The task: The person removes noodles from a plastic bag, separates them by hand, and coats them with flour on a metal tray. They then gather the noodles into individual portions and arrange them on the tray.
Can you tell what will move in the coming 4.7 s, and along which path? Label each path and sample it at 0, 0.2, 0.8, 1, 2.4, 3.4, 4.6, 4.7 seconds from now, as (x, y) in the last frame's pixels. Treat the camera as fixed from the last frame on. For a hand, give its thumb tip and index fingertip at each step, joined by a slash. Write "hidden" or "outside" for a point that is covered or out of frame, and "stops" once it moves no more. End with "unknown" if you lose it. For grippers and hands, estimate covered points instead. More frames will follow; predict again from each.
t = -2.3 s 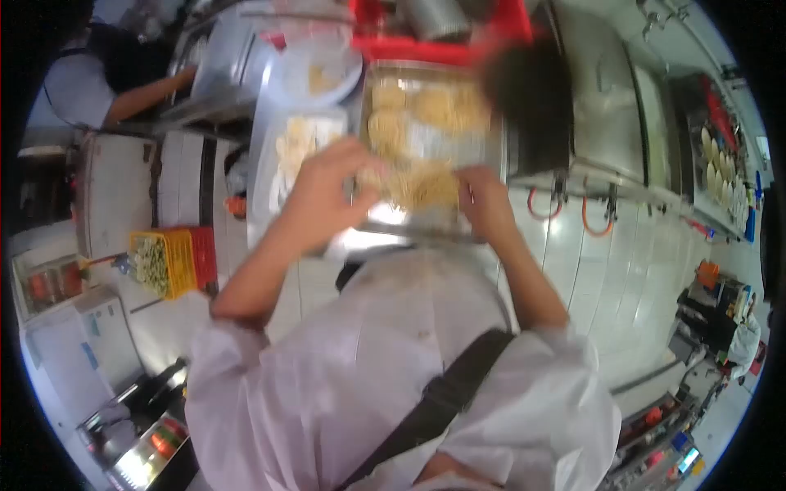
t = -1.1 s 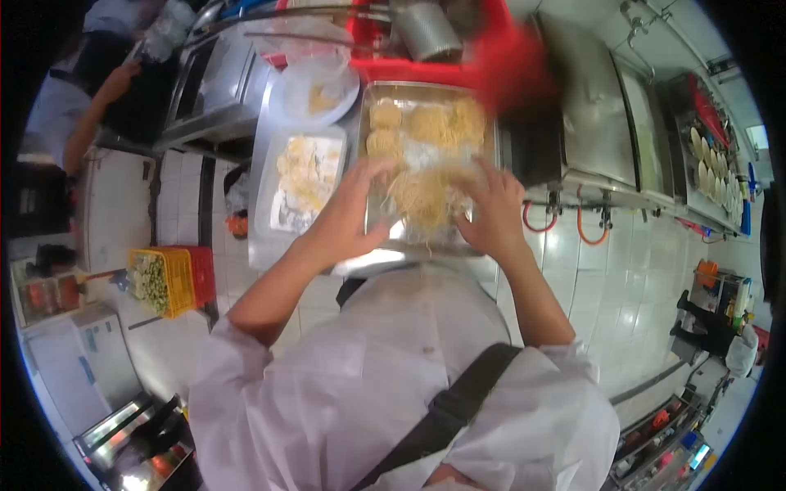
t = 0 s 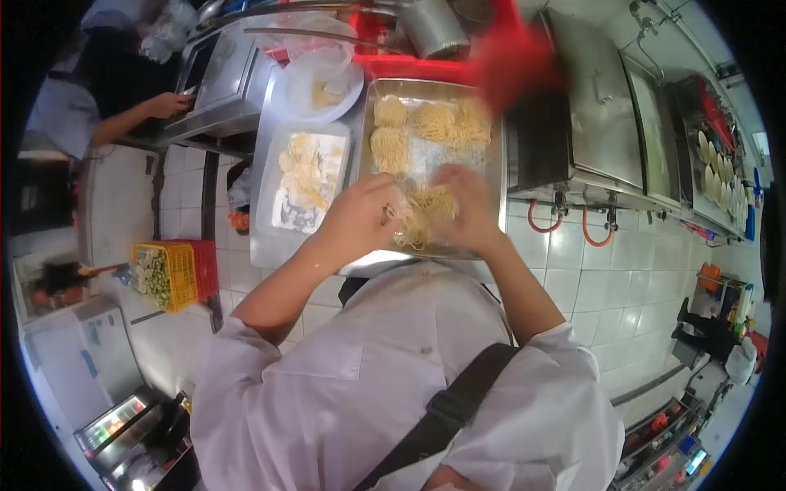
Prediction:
yellow noodle portion: (425, 215) (413, 185) (455, 164) (443, 187) (415, 155) (422, 197) (454, 168) (443, 163)
left hand: (395, 215)/(391, 205) (387, 177)/(384, 157) (406, 156)/(429, 140) (413, 148)/(421, 134) (421, 94)/(425, 78) (388, 202)/(404, 180) (455, 175)/(449, 158) (427, 164)/(427, 148)
right hand: (444, 185)/(441, 174) (440, 199)/(437, 189) (467, 170)/(472, 157) (449, 179)/(452, 157) (420, 157)/(420, 136) (451, 204)/(442, 187) (493, 136)/(480, 106) (482, 130)/(476, 101)

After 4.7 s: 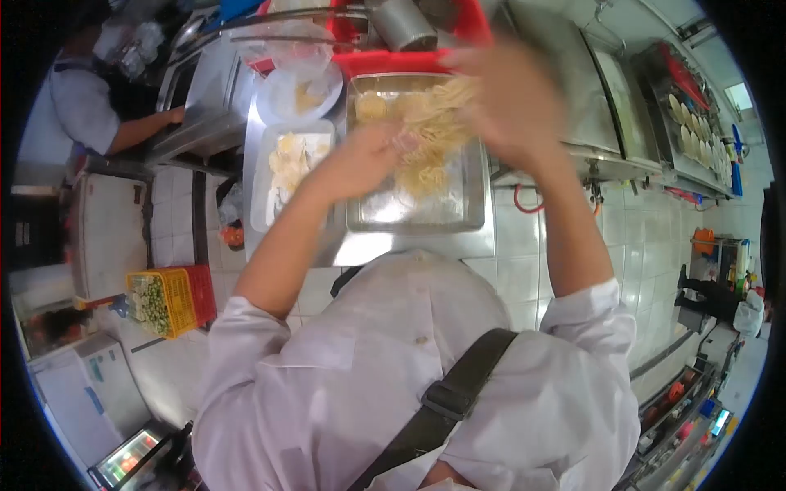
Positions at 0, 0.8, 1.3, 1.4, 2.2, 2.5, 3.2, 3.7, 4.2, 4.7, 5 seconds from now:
yellow noodle portion: (430, 137) (398, 124) (417, 140) (427, 127) (420, 153) (416, 143) (426, 173) (417, 200) (426, 216) (471, 171) (429, 90)
yellow noodle portion: (450, 100) (450, 100) (450, 100) (450, 100) (450, 100) (450, 100) (450, 100) (450, 100) (449, 104) (440, 126) (429, 159)
yellow noodle portion: (411, 106) (411, 106) (411, 106) (411, 106) (411, 106) (411, 106) (411, 106) (411, 106) (417, 106) (412, 127) (395, 161)
left hand: (415, 142)/(412, 130) (402, 57)/(407, 56) (401, 161)/(402, 128) (412, 166)/(413, 150) (379, 136)/(393, 126) (388, 143)/(404, 117) (376, 173)/(369, 162) (390, 111)/(390, 107) (428, 133)/(441, 105) (424, 144)/(436, 132) (409, 187)/(423, 170)
right hand: (461, 102)/(453, 77) (416, 139)/(422, 123) (411, 84)/(411, 74) (421, 57)/(410, 35) (437, 140)/(440, 120) (449, 149)/(432, 124) (443, 161)/(429, 151) (425, 214)/(420, 184) (432, 209)/(427, 185) (466, 160)/(468, 145) (433, 95)/(430, 76)

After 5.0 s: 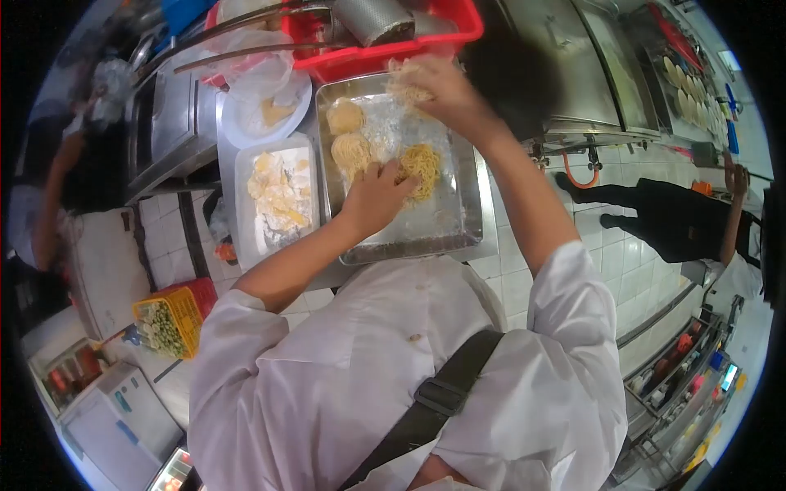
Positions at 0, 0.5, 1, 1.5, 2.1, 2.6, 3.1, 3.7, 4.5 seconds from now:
yellow noodle portion: (410, 86) (423, 95) stops
yellow noodle portion: (420, 169) (423, 188) (417, 205) (493, 230) (413, 235) (402, 211) (503, 258) (449, 215) (425, 235)
yellow noodle portion: (383, 176) (388, 127) (387, 133) (387, 118) (367, 113) stops
left hand: (401, 197)/(415, 177) (399, 162)/(412, 141) (398, 215)/(404, 186) (403, 162)/(409, 150) (401, 209)/(396, 160) (341, 195)/(347, 180) (390, 213)/(387, 181) (371, 222)/(372, 204) (383, 221)/(387, 200)
right hand: (416, 94)/(411, 73) (435, 204)/(435, 172) (427, 208)/(421, 180) (504, 206)/(504, 153) (426, 204)/(410, 160) (440, 177)/(436, 160) (427, 218)/(416, 195) (414, 227)/(412, 211) (406, 226)/(400, 204)

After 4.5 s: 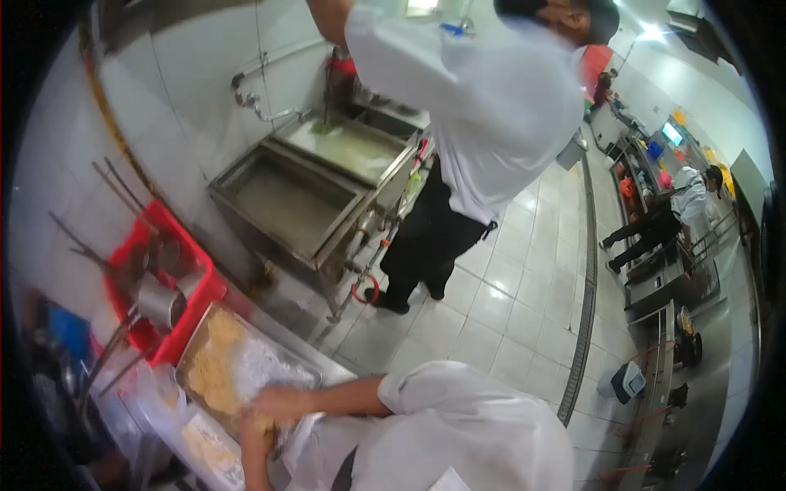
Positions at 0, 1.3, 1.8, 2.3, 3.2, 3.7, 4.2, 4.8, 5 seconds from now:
yellow noodle portion: (265, 420) (227, 415) (261, 401) (235, 402) (198, 411) (266, 404) (257, 427) (274, 422) (264, 417)
left hand: (273, 423)/(263, 410) (239, 421)/(234, 415) (273, 435)/(267, 424) (260, 407)/(252, 395) (152, 443)/(137, 412) (268, 407)/(258, 393) (245, 415)/(232, 405) (260, 418)/(254, 410) (262, 420)/(254, 409)
right hand: (275, 419)/(259, 409) (240, 412)/(220, 409) (266, 399)/(259, 385) (206, 391)/(175, 400) (268, 354)/(260, 356) (267, 394)/(255, 384) (253, 408)/(246, 401) (274, 408)/(270, 405) (258, 397)/(255, 390)

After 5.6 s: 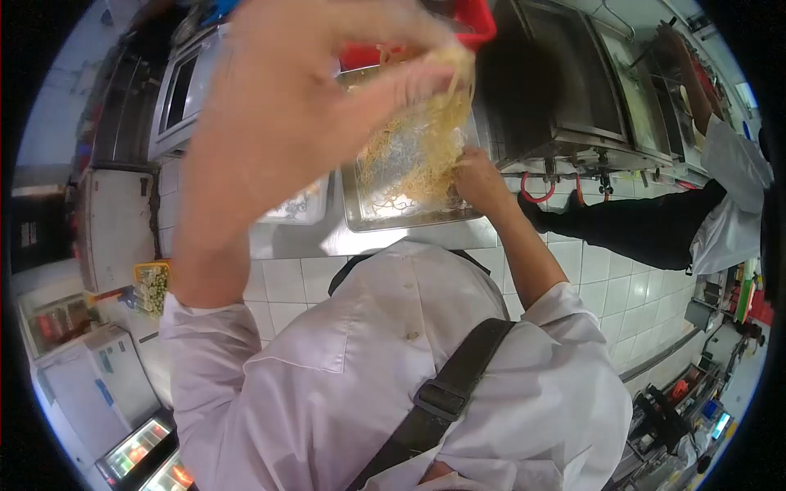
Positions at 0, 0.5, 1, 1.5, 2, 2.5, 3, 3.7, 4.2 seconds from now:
yellow noodle portion: (436, 135) (417, 157) (428, 162) (387, 130) (400, 183) (411, 161) (433, 157) (443, 138) (445, 145)
left hand: (428, 63)/(432, 28) (405, 96)/(417, 51) (390, 168)/(391, 166) (387, 57)/(376, 73) (384, 161)/(378, 153) (424, 123)/(370, 116) (403, 166)/(404, 137) (394, 166)/(401, 149) (424, 118)/(423, 102)
right hand: (460, 170)/(454, 161) (457, 139)/(437, 131) (438, 70)/(422, 71) (390, 177)/(388, 159) (448, 182)/(446, 176) (428, 183)/(424, 166) (463, 145)/(460, 112) (453, 138)/(437, 127) (460, 170)/(435, 137)

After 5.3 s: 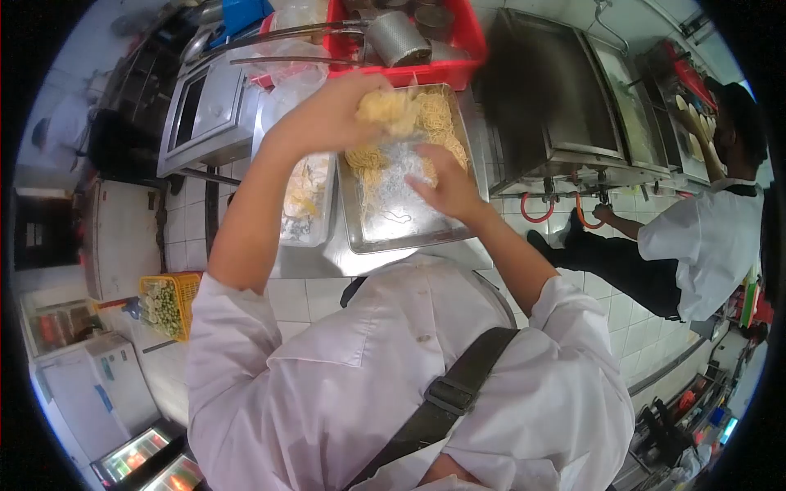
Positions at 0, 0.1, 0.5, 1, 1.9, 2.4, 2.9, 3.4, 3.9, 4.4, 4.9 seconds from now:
yellow noodle portion: (387, 110) (376, 146) (394, 228) (400, 220) (379, 208) (397, 173) (381, 198) (394, 183) (390, 193) (392, 232) (371, 205)
left hand: (370, 126)/(381, 86) (367, 163)/(380, 120) (371, 227)/(378, 209) (386, 211)/(391, 192) (364, 196)/(371, 171) (357, 153)/(376, 133) (367, 202)/(373, 162) (367, 190)/(364, 164) (397, 210)/(400, 191) (384, 221)/(388, 212) (292, 130)/(284, 134)
right hand: (409, 183)/(413, 140) (397, 205)/(401, 150) (412, 217)/(412, 200) (407, 211)/(400, 196) (403, 208)/(386, 193) (415, 203)/(413, 183) (413, 197)/(398, 177) (404, 193)/(403, 169) (402, 198)/(403, 194) (388, 228)/(393, 216) (407, 211)/(412, 201)

